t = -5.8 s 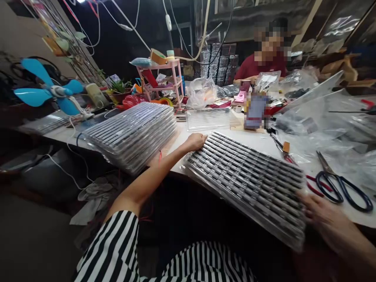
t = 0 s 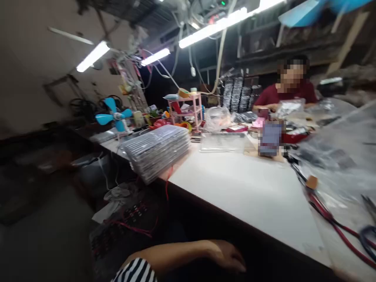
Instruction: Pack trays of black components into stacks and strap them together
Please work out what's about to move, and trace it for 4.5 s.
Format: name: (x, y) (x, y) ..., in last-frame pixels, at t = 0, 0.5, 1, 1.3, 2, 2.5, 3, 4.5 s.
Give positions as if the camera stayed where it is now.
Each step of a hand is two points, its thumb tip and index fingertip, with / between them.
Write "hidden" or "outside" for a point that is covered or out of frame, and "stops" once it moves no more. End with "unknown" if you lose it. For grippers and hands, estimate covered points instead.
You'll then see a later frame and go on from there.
clear tray of black component strips: (156, 139) (156, 139) (156, 139) (156, 139) (150, 151) (204, 185) (225, 189) (225, 184)
clear ribbed plastic tray lid: hidden hidden hidden hidden (148, 149) (203, 182) (224, 186) (224, 182)
left hand: (244, 272)/(246, 278) (165, 229)/(174, 226) (144, 165)/(152, 162) (114, 150)/(117, 146) (117, 154)/(125, 153) (167, 166)/(173, 166) (188, 170)/(189, 167) (184, 169)/(187, 162)

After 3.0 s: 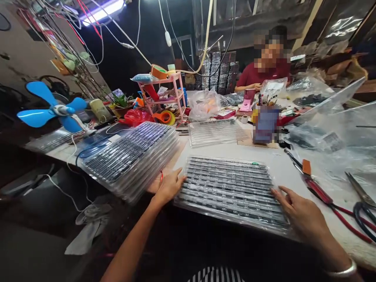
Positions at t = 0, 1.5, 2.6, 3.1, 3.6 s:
clear ribbed plastic tray lid: (230, 189) (232, 186) (231, 155) (268, 152) (257, 166)
left hand: (185, 177)/(184, 171) (181, 179)/(182, 168) (180, 166)/(175, 153) (190, 164)/(187, 155) (185, 163)/(179, 148)
right hand: (273, 192)/(277, 188) (291, 209)/(287, 193) (310, 174)/(298, 174) (333, 181)/(345, 184) (327, 194)/(330, 199)

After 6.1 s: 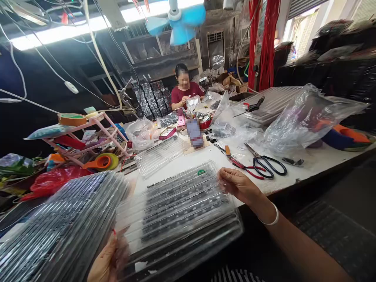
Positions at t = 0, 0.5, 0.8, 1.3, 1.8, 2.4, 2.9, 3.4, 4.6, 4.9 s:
clear tray of black component strips: (185, 219) (185, 219) (185, 219) (181, 200) (177, 200) (182, 196) (177, 193) (181, 198) (180, 198) (179, 193)
clear ribbed plastic tray lid: (175, 208) (185, 199) (186, 202) (187, 199) (185, 200) (185, 196) (184, 198) (185, 200) (185, 200) (183, 197)
left hand: (120, 235)/(126, 228) (142, 209)/(144, 215) (139, 212)/(135, 207) (140, 210)/(144, 205) (141, 209)/(142, 203) (145, 213)/(146, 204) (146, 213)/(145, 204) (142, 213)/(142, 205) (143, 211)/(141, 203) (146, 211)/(144, 202)
right hand: (220, 172)/(222, 181) (213, 165)/(216, 169) (215, 170)/(216, 165) (212, 172)/(212, 170) (215, 176)/(214, 172) (209, 162)/(210, 158) (208, 171)/(205, 165) (218, 162)/(215, 155) (223, 166)/(218, 163) (211, 182)/(209, 171)

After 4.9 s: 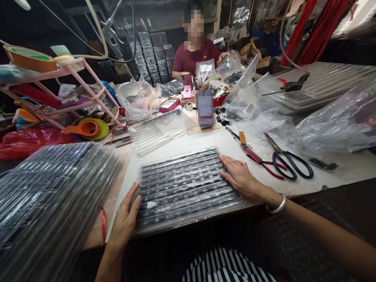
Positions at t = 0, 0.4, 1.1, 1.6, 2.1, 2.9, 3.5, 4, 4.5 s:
clear tray of black component strips: (185, 188) (188, 184) (187, 186) (189, 186) (190, 180) (197, 229) (180, 167) (189, 177) (187, 179)
clear ribbed plastic tray lid: (185, 186) (188, 181) (187, 183) (190, 183) (190, 177) (197, 224) (180, 161) hidden hidden
left hand: (139, 197)/(137, 184) (141, 195)/(141, 182) (141, 197)/(142, 184) (139, 199)/(140, 186) (142, 196)/(141, 182) (134, 245)/(135, 225) (106, 193)/(113, 180) (144, 172)/(139, 170) (171, 180)/(172, 168)
right hand: (220, 173)/(218, 159) (221, 166)/(217, 157) (222, 168)/(213, 161) (215, 151)/(210, 146) (213, 152)/(210, 145) (260, 207)/(234, 199) (236, 149)/(230, 143) (216, 153)/(225, 154) (198, 189)/(191, 177)

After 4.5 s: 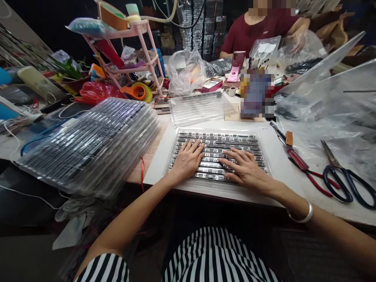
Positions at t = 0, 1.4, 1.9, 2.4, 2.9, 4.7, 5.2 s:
clear tray of black component strips: (217, 157) (217, 157) (217, 157) (217, 157) (217, 158) (223, 164) (223, 164)
left hand: (203, 153)/(204, 144) (190, 169)/(192, 151) (203, 158)/(200, 143) (202, 158)/(199, 143) (174, 150)/(175, 143) (174, 145)/(184, 143) (175, 140)/(184, 140)
right hand: (227, 170)/(222, 157) (223, 180)/(216, 162) (225, 170)/(219, 147) (229, 151)/(228, 133) (239, 150)/(231, 150) unknown

